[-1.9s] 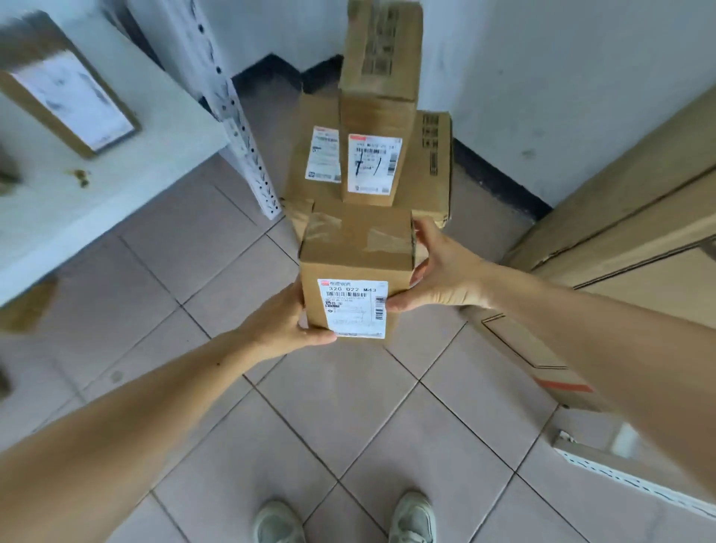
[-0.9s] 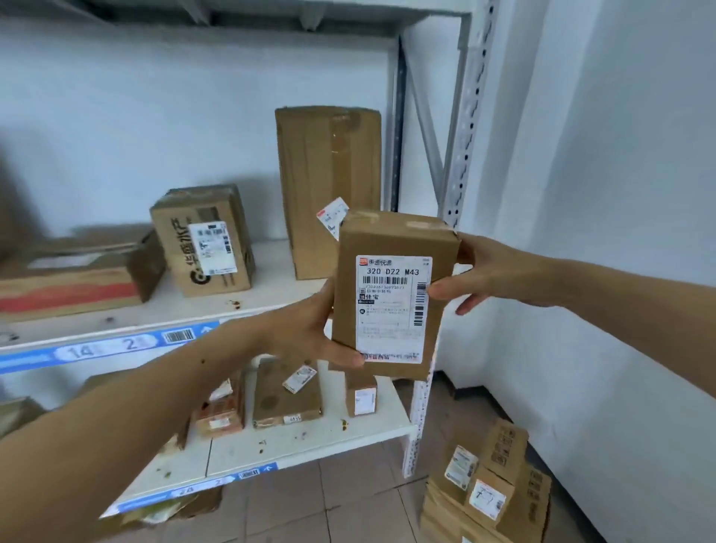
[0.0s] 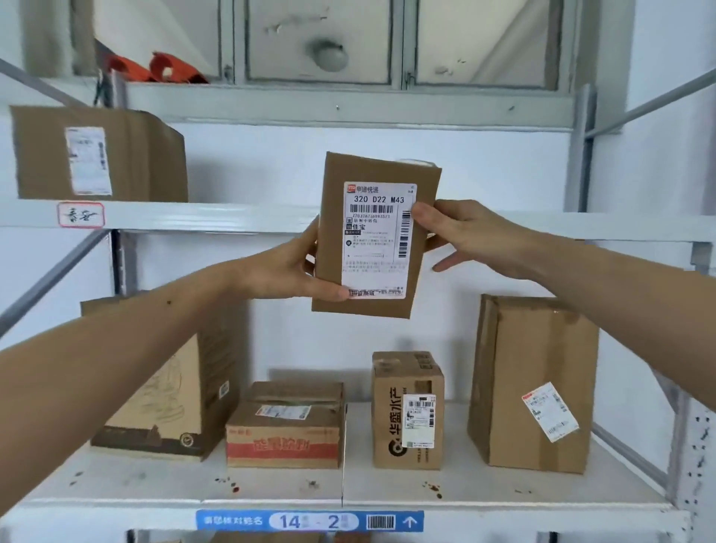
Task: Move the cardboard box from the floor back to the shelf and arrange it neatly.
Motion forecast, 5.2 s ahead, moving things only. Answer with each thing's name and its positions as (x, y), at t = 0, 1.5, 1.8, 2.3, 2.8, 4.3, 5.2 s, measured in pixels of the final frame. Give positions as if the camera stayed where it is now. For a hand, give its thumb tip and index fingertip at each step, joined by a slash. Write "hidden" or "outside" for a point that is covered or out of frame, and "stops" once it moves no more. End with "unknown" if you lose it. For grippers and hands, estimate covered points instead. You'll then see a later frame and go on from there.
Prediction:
small cardboard box labeled 320 D22 M43: (375, 235) (202, 160) (201, 163) (198, 164) (193, 164) (194, 172) hidden
left hand: (347, 295)/(350, 225) (206, 186)/(209, 172) (205, 189)/(200, 184) (199, 188)/(189, 175) (195, 188)/(182, 172) (384, 221)/(373, 213) outside
right hand: (412, 204)/(401, 220) (228, 133)/(240, 166) (225, 146)/(239, 170) (220, 154)/(237, 168) (218, 157)/(232, 172) (435, 228)/(446, 222) outside

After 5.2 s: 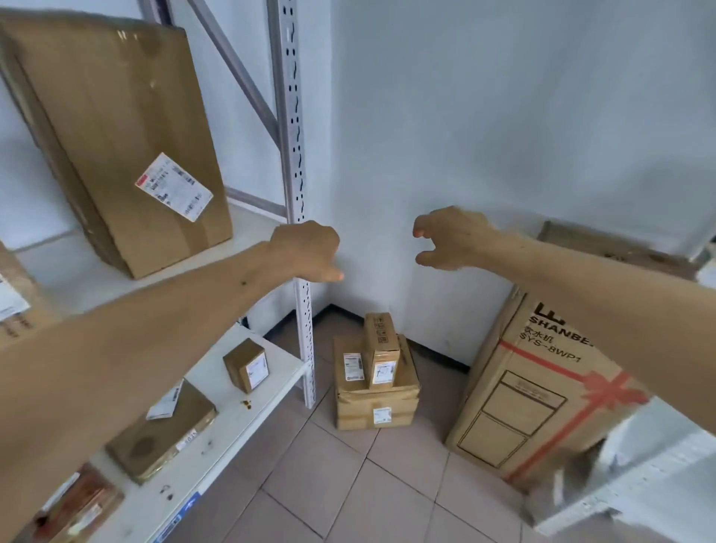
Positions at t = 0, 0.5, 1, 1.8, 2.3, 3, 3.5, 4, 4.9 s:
tall narrow cardboard box marked 7-1: (380, 349) (380, 349) (380, 349) (383, 343) (384, 317) (397, 198) (357, 57) hidden hidden
left hand: (340, 271)/(325, 258) (357, 332)/(349, 323) (376, 389)/(361, 373) (388, 388)/(371, 363) (386, 362)/(368, 328) (396, 260)/(375, 204) (350, 167)/(290, 56) unknown
right hand: (418, 251)/(413, 230) (416, 306)/(412, 293) (407, 362)/(409, 345) (384, 363)/(384, 349) (389, 314)/(381, 311) (411, 169)/(387, 189) outside/(347, 49) unknown

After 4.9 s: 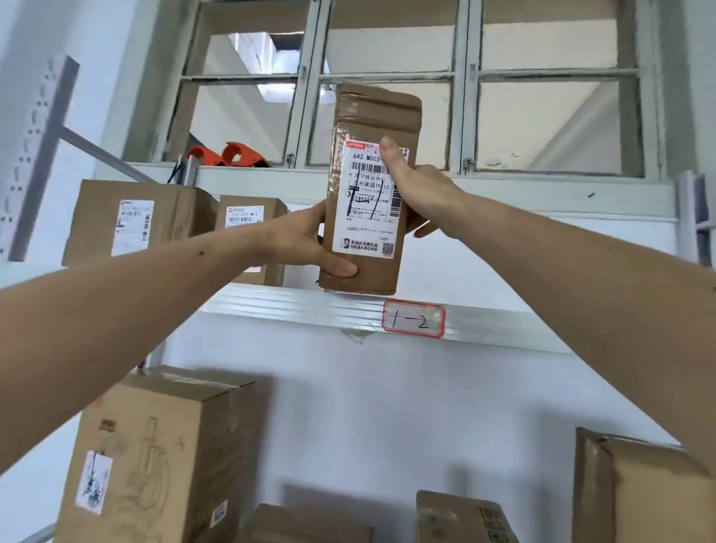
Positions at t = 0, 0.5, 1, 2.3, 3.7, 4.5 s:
tall narrow cardboard box marked 7-1: (370, 190) (336, 219) (330, 230) (322, 242) stops
left hand: (349, 271)/(355, 217) (312, 273)/(325, 244) (312, 281)/(308, 278) (299, 271)/(282, 268) outside unknown
right hand: (381, 138)/(381, 204) (337, 186)/(347, 228) (326, 240)/(341, 257) (340, 271)/(358, 260) unknown

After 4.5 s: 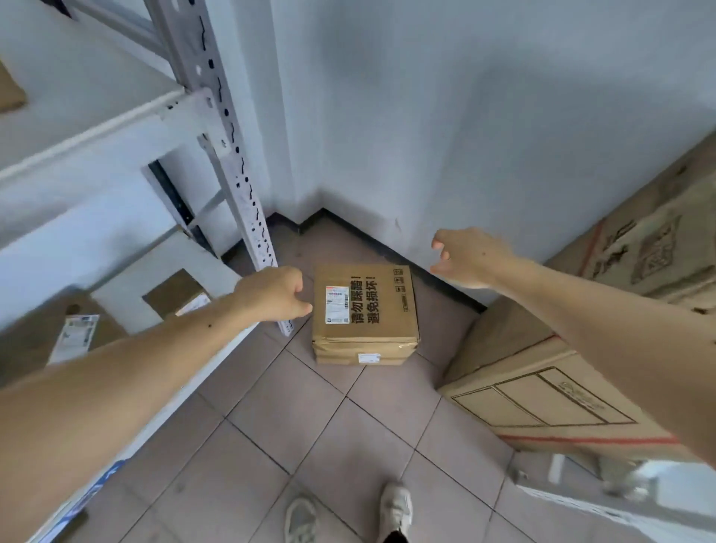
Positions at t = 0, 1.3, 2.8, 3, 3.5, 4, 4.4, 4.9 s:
flat cardboard box with large black Chinese print: (365, 302) (362, 307) (368, 266) (320, 265) hidden hidden hidden hidden
left hand: (310, 306)/(298, 295) (341, 333)/(323, 322) (252, 474)/(187, 309) outside unknown
right hand: (432, 263)/(433, 246) (395, 317)/(411, 318) (518, 217)/(493, 226) (670, 178)/(561, 184) unknown

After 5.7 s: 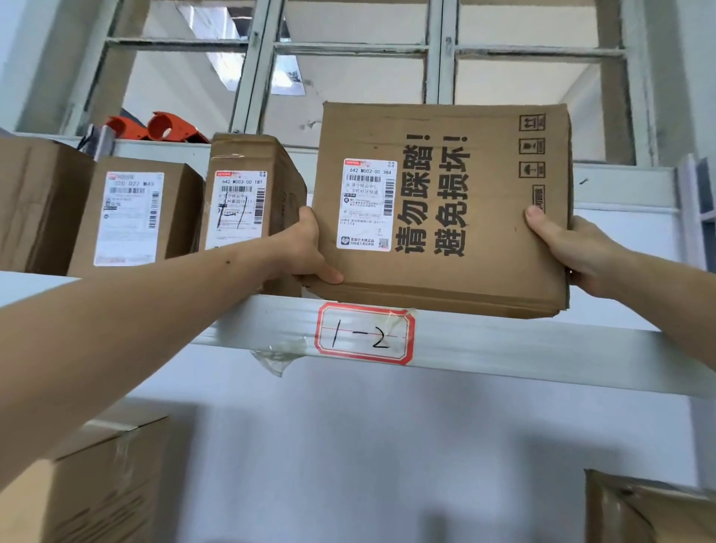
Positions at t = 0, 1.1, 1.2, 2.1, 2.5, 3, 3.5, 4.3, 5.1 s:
flat cardboard box with large black Chinese print: (439, 208) (425, 237) (427, 245) (424, 284) (417, 282) (499, 292) stops
left hand: (342, 277)/(308, 215) (352, 241)/(307, 227) (349, 247)/(317, 240) (352, 253)/(309, 270) (345, 252)/(308, 257) (472, 269)/(451, 250) outside unknown
right hand: (524, 206)/(525, 220) (512, 238)/(512, 249) (513, 246)/(513, 253) (512, 264)/(519, 279) (520, 263)/(533, 284) (693, 301)/(712, 294) unknown

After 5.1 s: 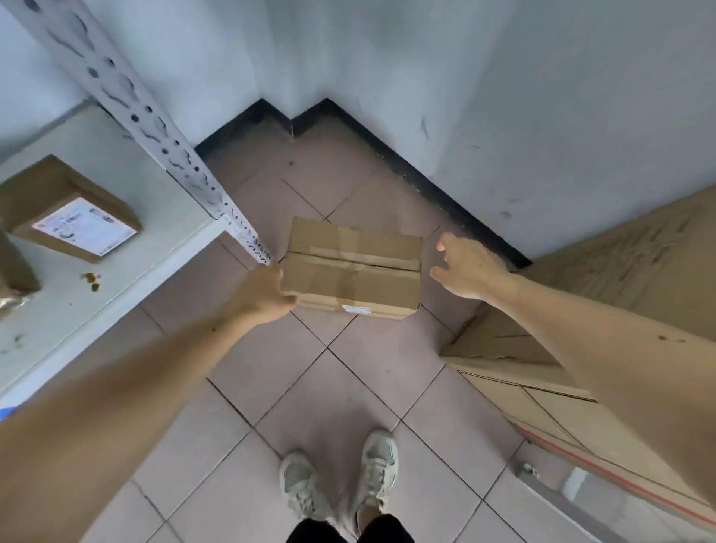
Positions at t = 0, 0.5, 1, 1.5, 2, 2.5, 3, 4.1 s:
large taped cardboard box with handwriting: (354, 269) (354, 269) (352, 268) (357, 222) (382, 42) hidden hidden hidden
left hand: (294, 296)/(281, 277) (305, 312)/(273, 278) (315, 314)/(294, 277) (302, 282)/(274, 233) (212, 138)/outside unknown
right hand: (436, 264)/(441, 248) (387, 298)/(422, 286) (385, 315)/(413, 284) (413, 258)/(445, 223) outside unknown

